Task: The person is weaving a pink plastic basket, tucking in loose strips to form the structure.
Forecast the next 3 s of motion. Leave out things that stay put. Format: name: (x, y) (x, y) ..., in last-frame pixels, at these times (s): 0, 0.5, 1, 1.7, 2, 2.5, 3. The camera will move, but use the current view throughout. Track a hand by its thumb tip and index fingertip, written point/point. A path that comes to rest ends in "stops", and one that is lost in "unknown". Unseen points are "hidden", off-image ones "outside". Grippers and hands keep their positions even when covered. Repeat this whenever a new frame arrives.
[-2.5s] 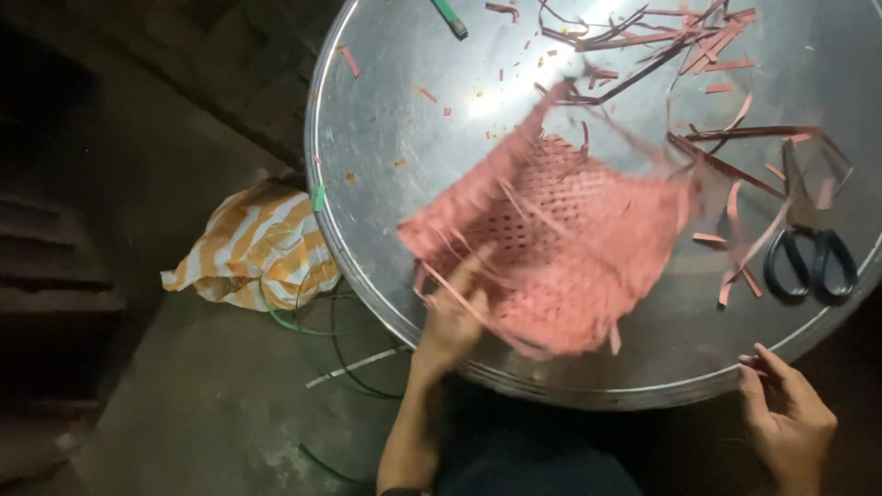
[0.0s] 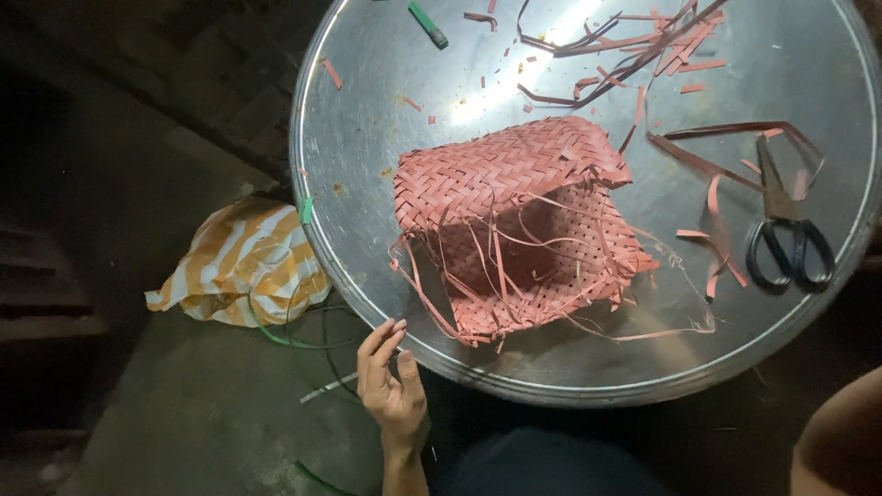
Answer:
long frayed pink plastic strip: hidden hidden hidden (861, 360) outside (826, 360) (829, 359)
left hand: (404, 352)/(404, 334) (398, 359)/(398, 340) (517, 363)/(522, 347) (626, 331)/(629, 316) (629, 343)/(631, 328) (626, 360)/(634, 346) (626, 383)/(626, 373)

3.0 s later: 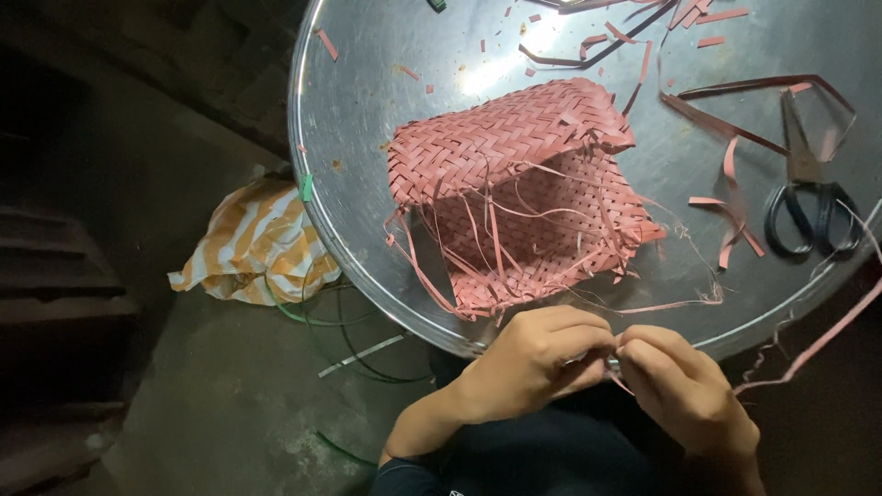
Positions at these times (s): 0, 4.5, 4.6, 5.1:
long frayed pink plastic strip: (827, 335) (814, 153) (813, 158) (810, 181)
left hand: (610, 361)/(611, 350) (539, 195)/(543, 189) (537, 192)/(558, 216) (536, 182)/(542, 176)
right hand: (624, 359)/(626, 352) (787, 313)/(795, 262) (774, 271)/(768, 260) (700, 231)/(687, 220)

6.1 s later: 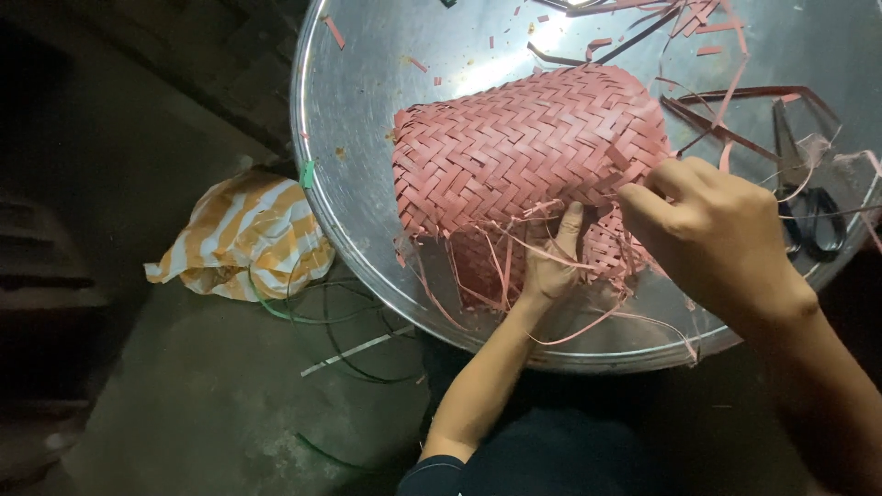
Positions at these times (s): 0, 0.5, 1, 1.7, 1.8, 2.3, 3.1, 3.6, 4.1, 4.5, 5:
pink woven basket: (528, 179) (530, 181) (536, 186) (534, 188) (531, 188) (534, 208) (538, 209) (535, 211) (535, 211) (535, 213) (536, 203)
long frayed pink plastic strip: (816, 152) (821, 162) (814, 154) (809, 153) (816, 150) (844, 173) (832, 174) (825, 177) (828, 191) (814, 218) (805, 204)
left hand: (599, 244)/(577, 202) (582, 224)/(576, 195) (586, 238)/(579, 200) (593, 236)/(577, 198) (589, 224)/(571, 211) (593, 210)/(579, 205) (592, 216)/(584, 221) (590, 214)/(595, 217) (558, 199)/(581, 219) (571, 192)/(592, 217) (574, 320)/(582, 305)
right hand: (628, 192)/(646, 212) (630, 199)/(642, 230) (629, 197)/(642, 236) (619, 194)/(622, 227) (610, 189)/(619, 206) (616, 189)/(619, 184) (613, 203)/(596, 192) (603, 208)/(598, 203) (602, 215)/(594, 211) (608, 213)/(584, 222) (636, 197)/(649, 206)

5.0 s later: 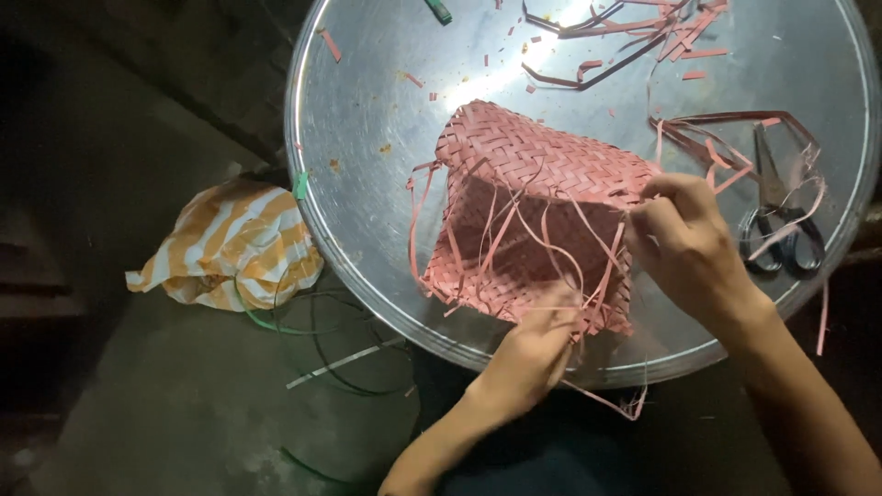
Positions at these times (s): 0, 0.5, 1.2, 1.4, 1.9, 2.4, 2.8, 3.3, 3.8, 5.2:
long frayed pink plastic strip: (792, 225) (786, 254) (814, 208) (818, 206) (818, 205) (817, 208) (816, 206) (819, 209) (813, 210) (636, 437)
left hand: (572, 334)/(579, 319) (587, 242)/(612, 212) (595, 229)/(611, 212) (589, 221)/(605, 213) (589, 228)/(599, 215) (597, 240)/(598, 230) (600, 226)/(588, 225) (563, 219)/(553, 214) (561, 216)/(558, 206) (482, 350)/(482, 355)
right hand: (631, 215)/(644, 223) (612, 245)/(622, 246) (621, 216)/(634, 213) (617, 213)/(618, 214) (610, 232)/(605, 224) (613, 222)/(603, 223) (615, 219)/(603, 220) (619, 226)/(623, 223) (611, 242)/(617, 240) (632, 444)/(625, 436)

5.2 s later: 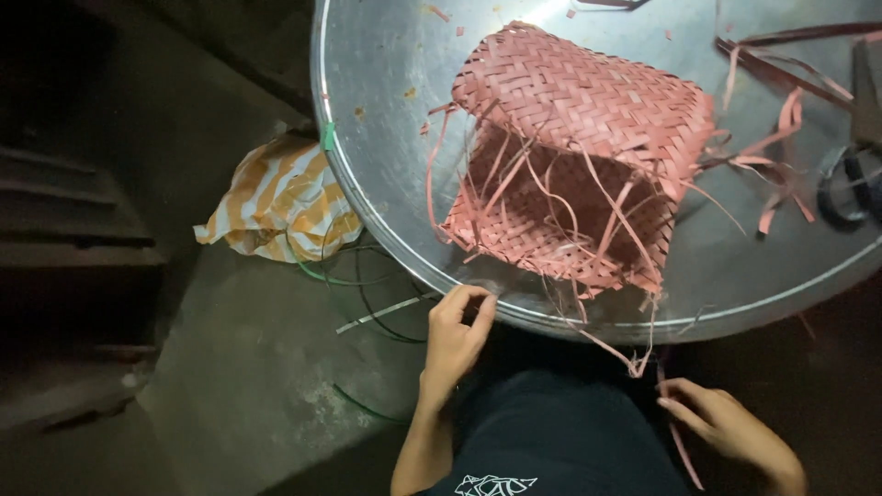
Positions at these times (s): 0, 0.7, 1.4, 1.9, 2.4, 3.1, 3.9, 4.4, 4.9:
pink woven basket: (572, 163) (572, 165) (592, 169) (594, 168) (591, 175) (592, 174) (595, 173) (598, 175) (598, 181)
long frayed pink plastic strip: (667, 400) (806, 382) (786, 370) (796, 347) (787, 336) (789, 337) (782, 334) (783, 340) (790, 355)
left hand: (492, 297)/(492, 302) (520, 273)/(512, 266) (575, 263)/(591, 284) (572, 271)/(567, 256) (589, 276)/(579, 258) (583, 279)/(577, 264) (576, 278)/(577, 267) (573, 291)/(583, 282) (581, 294)/(595, 289)
right hand: (662, 406)/(656, 398) (640, 425)/(648, 445) (579, 345)/(578, 329) (595, 287)/(595, 286) (579, 274)/(583, 271) (580, 279)/(577, 272) (572, 294)/(566, 281) (581, 304)/(567, 290) (588, 290)/(579, 283)

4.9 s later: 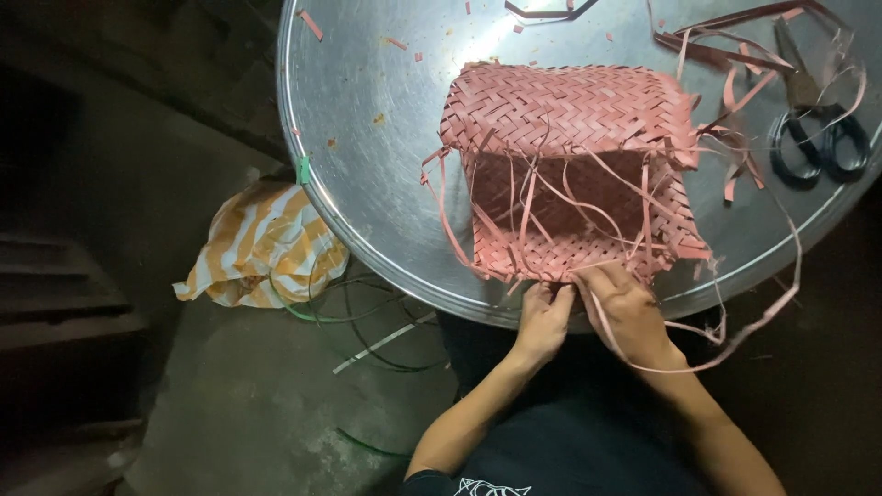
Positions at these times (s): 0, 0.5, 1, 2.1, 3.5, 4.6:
long frayed pink plastic strip: (779, 306) (783, 300) (771, 298) (783, 271) (792, 276) (796, 276)
left hand: (576, 284)/(588, 277) (557, 269)/(573, 276) (557, 275)/(572, 280) (585, 326)/(567, 334) (590, 299)/(608, 283) (603, 288)/(603, 279)
right hand: (581, 279)/(572, 274) (576, 283)/(573, 277) (582, 292)/(569, 279) (589, 284)/(583, 267) (605, 293)/(606, 292) (608, 273)/(610, 281)

